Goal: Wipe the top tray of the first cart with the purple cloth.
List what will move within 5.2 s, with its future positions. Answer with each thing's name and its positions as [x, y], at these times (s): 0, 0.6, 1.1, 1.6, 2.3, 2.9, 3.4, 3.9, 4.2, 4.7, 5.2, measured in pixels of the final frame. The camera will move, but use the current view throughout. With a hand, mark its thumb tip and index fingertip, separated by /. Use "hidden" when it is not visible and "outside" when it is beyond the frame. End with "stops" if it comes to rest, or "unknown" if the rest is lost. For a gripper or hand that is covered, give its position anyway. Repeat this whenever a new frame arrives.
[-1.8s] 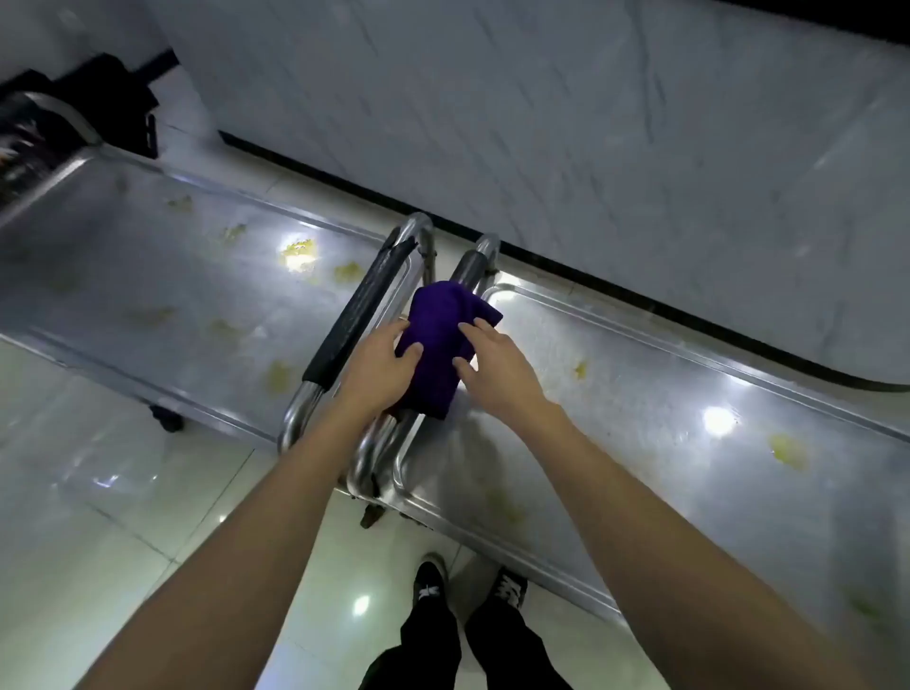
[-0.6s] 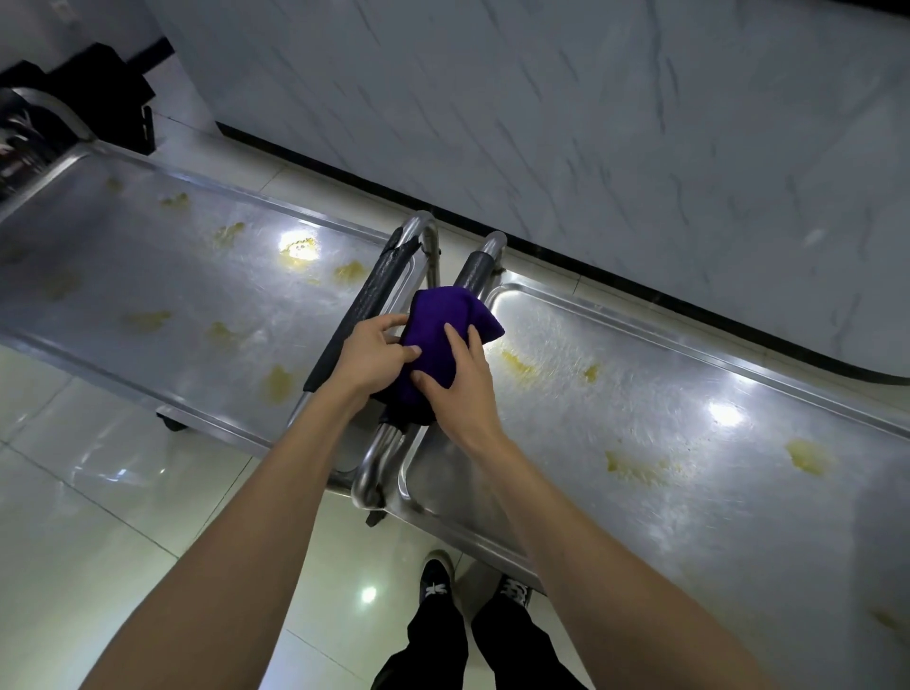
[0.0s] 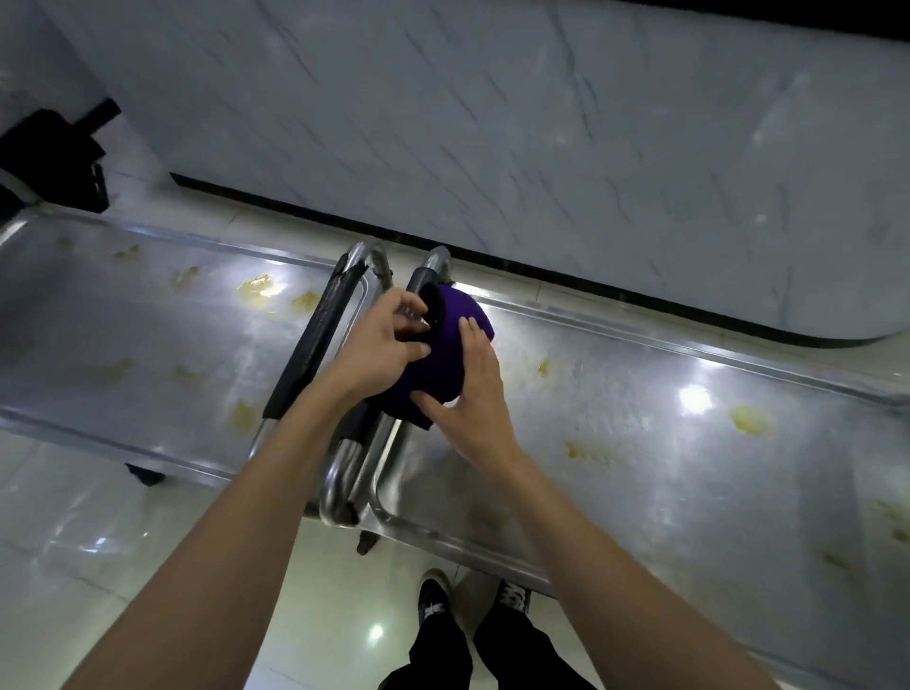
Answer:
purple cloth: [442, 349] [531, 344] [547, 364] [556, 337] [536, 373] [502, 357] [488, 314] [530, 326] [603, 347] [670, 375] [552, 367]
left hand: [425, 346]/[428, 312] [513, 349]/[533, 318] [522, 362]/[519, 337] [511, 374]/[505, 346] [469, 385]/[467, 367] [450, 393]/[445, 349] [447, 366]/[442, 349] [485, 362]/[480, 356] [540, 373]/[539, 362] [551, 390]/[551, 368] [463, 392]/[460, 380]
right hand: [416, 389]/[465, 321] [525, 360]/[541, 312] [560, 377]/[558, 344] [576, 358]/[563, 322] [513, 390]/[521, 367] [484, 371]/[488, 348] [472, 326]/[471, 307] [517, 334]/[517, 317] [589, 353]/[593, 335] [652, 378]/[658, 358] [532, 376]/[535, 354]

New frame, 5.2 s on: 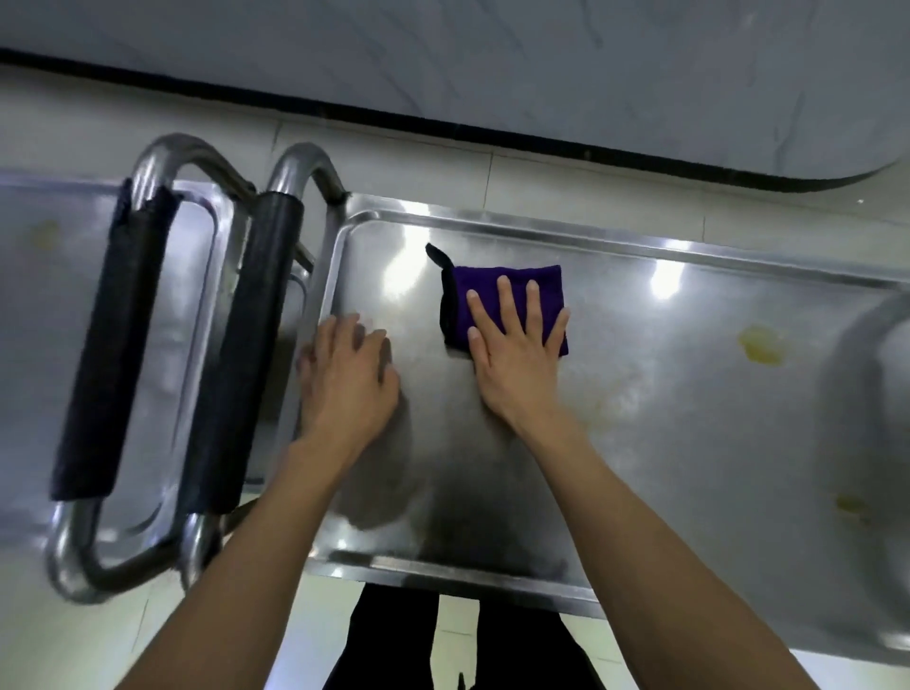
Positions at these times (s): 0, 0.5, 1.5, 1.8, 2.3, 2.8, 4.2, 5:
purple cloth: [503, 309] [375, 288] [673, 363] [671, 377] [506, 371] [367, 353] [585, 452] [368, 427]
left hand: [383, 367]/[378, 346] [351, 393]/[342, 353] [496, 421]/[488, 389] [496, 430]/[486, 386] [379, 449]/[377, 430] [372, 473]/[367, 423] [450, 503]/[442, 465] [337, 551]/[334, 529]
right hand: [477, 329]/[480, 291] [355, 313]/[350, 276] [652, 384]/[655, 345] [645, 394]/[649, 352] [480, 393]/[480, 352] [347, 382]/[339, 345] [559, 479]/[558, 430] [356, 458]/[341, 417]

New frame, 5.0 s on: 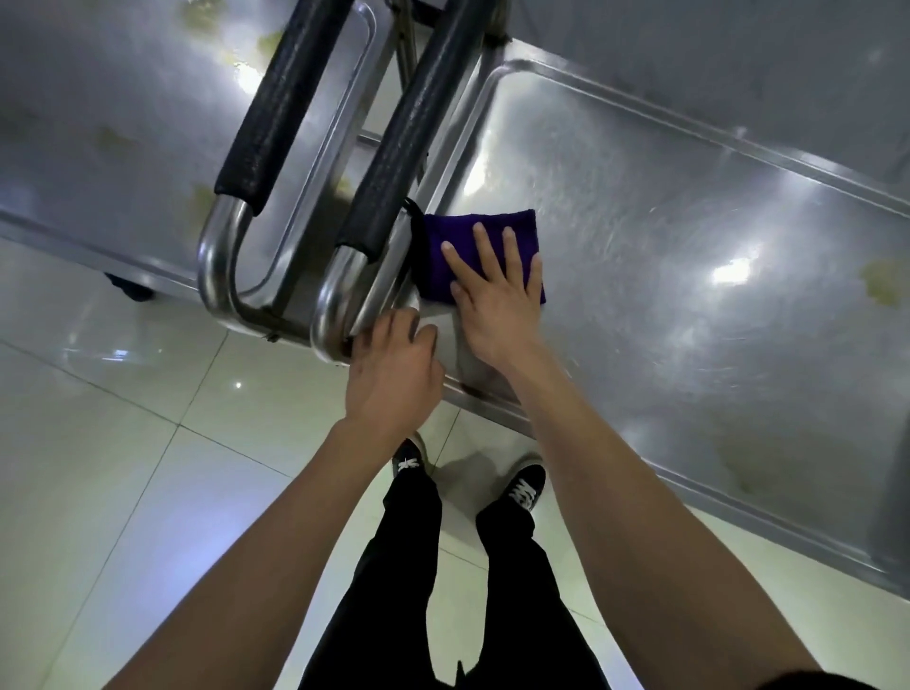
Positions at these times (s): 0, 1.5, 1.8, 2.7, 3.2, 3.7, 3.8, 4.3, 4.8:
purple cloth: [478, 258] [617, 386] [521, 350] [550, 368] [747, 442] [793, 406] [806, 380] [855, 255] [881, 226]
left hand: [424, 360]/[421, 346] [526, 366]/[527, 342] [419, 394]/[424, 379] [426, 397]/[424, 387] [674, 424]/[663, 404] [731, 383]/[713, 367] [735, 361]/[719, 346] [771, 273]/[763, 253] [810, 273]/[800, 241]
right hand: [460, 283]/[453, 243] [586, 407]/[596, 364] [495, 381]/[497, 333] [540, 401]/[527, 355] [722, 469]/[732, 422] [762, 427]/[783, 382] [778, 399]/[797, 355] [829, 269]/[843, 229] [857, 250]/[862, 206]

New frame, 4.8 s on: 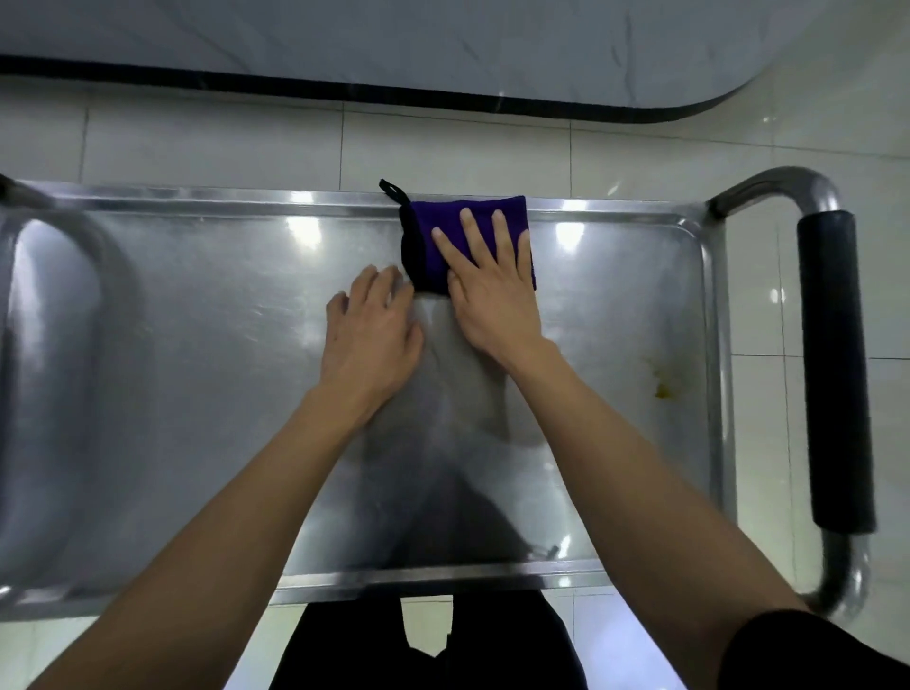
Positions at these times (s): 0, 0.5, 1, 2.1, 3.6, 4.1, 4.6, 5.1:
purple cloth: [468, 245] [666, 249] [647, 262] [576, 314] [488, 389] [668, 406] [680, 429] [506, 464]
left hand: [412, 322]/[402, 287] [503, 301]/[486, 269] [471, 311]/[464, 283] [491, 383]/[480, 352] [420, 472]/[422, 430] [544, 480]/[531, 461] [544, 495]/[538, 458] [412, 540]/[414, 509]
right hand: [458, 276]/[446, 230] [651, 269]/[652, 229] [623, 284]/[627, 241] [560, 338]/[556, 294] [475, 418]/[466, 372] [648, 429]/[653, 386] [654, 452]/[660, 408] [484, 494]/[479, 447]

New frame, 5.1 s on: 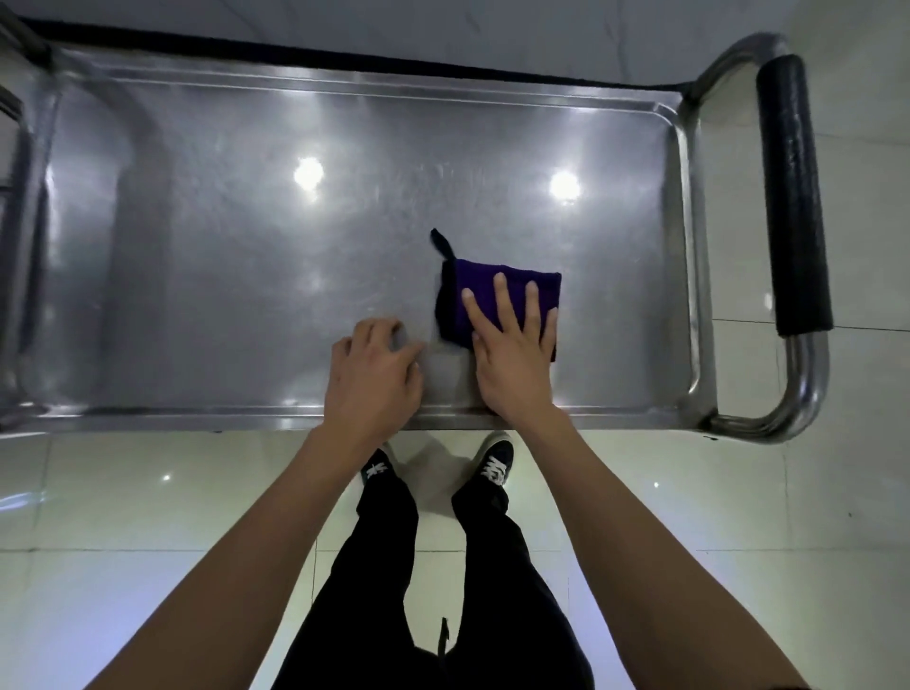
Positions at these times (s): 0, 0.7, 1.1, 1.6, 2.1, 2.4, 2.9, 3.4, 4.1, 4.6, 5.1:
purple cloth: [499, 306] [589, 326] [676, 346] [614, 372] [430, 389] [504, 397] [666, 403] [665, 395] [658, 247] [646, 103] [651, 215]
left hand: [410, 367]/[413, 347] [504, 378]/[503, 356] [554, 389]/[556, 366] [456, 416]/[456, 385] [346, 451]/[354, 433] [376, 441]/[385, 428] [563, 420]/[563, 398] [581, 378]/[579, 342] [571, 261]/[572, 217] [572, 256]/[572, 213] [575, 251]/[572, 201]
right hand: [478, 337]/[474, 290] [573, 349]/[568, 311] [657, 368]/[653, 328] [590, 397]/[590, 353] [413, 424]/[402, 379] [494, 427]/[482, 386] [650, 431]/[646, 388] [641, 404]/[638, 374] [633, 253]/[640, 221] [622, 104]/[626, 75] [622, 224]/[626, 191]

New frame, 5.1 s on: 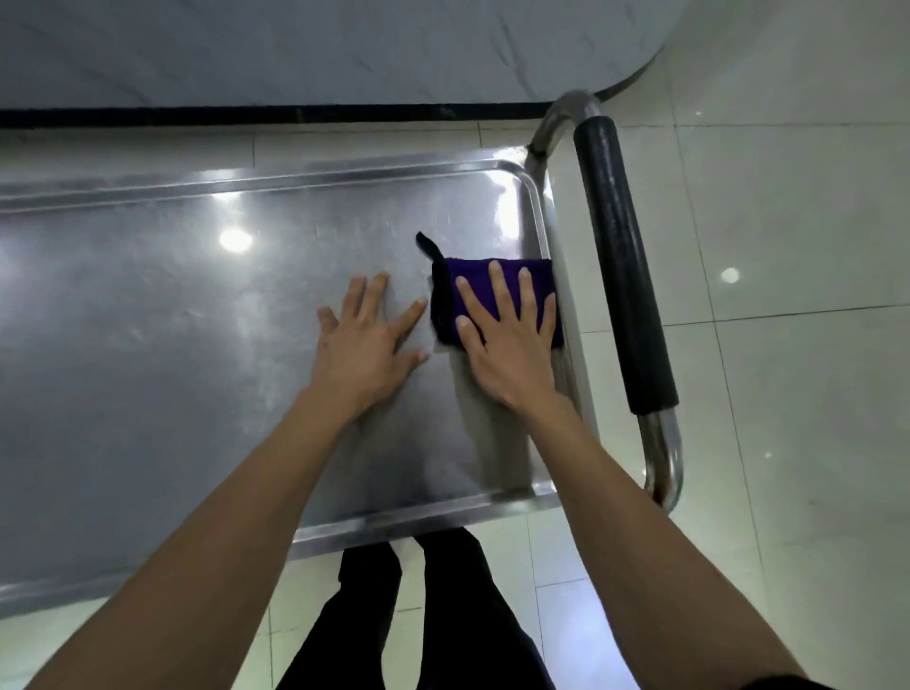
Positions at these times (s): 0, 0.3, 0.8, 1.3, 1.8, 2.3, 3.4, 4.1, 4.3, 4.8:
purple cloth: [496, 302] [493, 428] [487, 498] [466, 328] [428, 175] [439, 285] [421, 433] [371, 172] [372, 194] [384, 434]
left hand: [425, 347]/[417, 292] [423, 359]/[410, 300] [400, 361]/[361, 306] [386, 356]/[364, 300] [389, 347]/[366, 285] [377, 357]/[365, 283] [323, 364]/[306, 321] [324, 347]/[309, 309] [318, 360]/[308, 309] [314, 364]/[308, 304]
right hand: [465, 317]/[470, 277] [466, 447]/[474, 401] [456, 518]/[461, 471] [433, 343]/[440, 298] [397, 186]/[401, 146] [409, 306]/[412, 260] [389, 453]/[398, 405] [341, 186]/[344, 151] [342, 210]/[345, 175] [353, 456]/[364, 407]

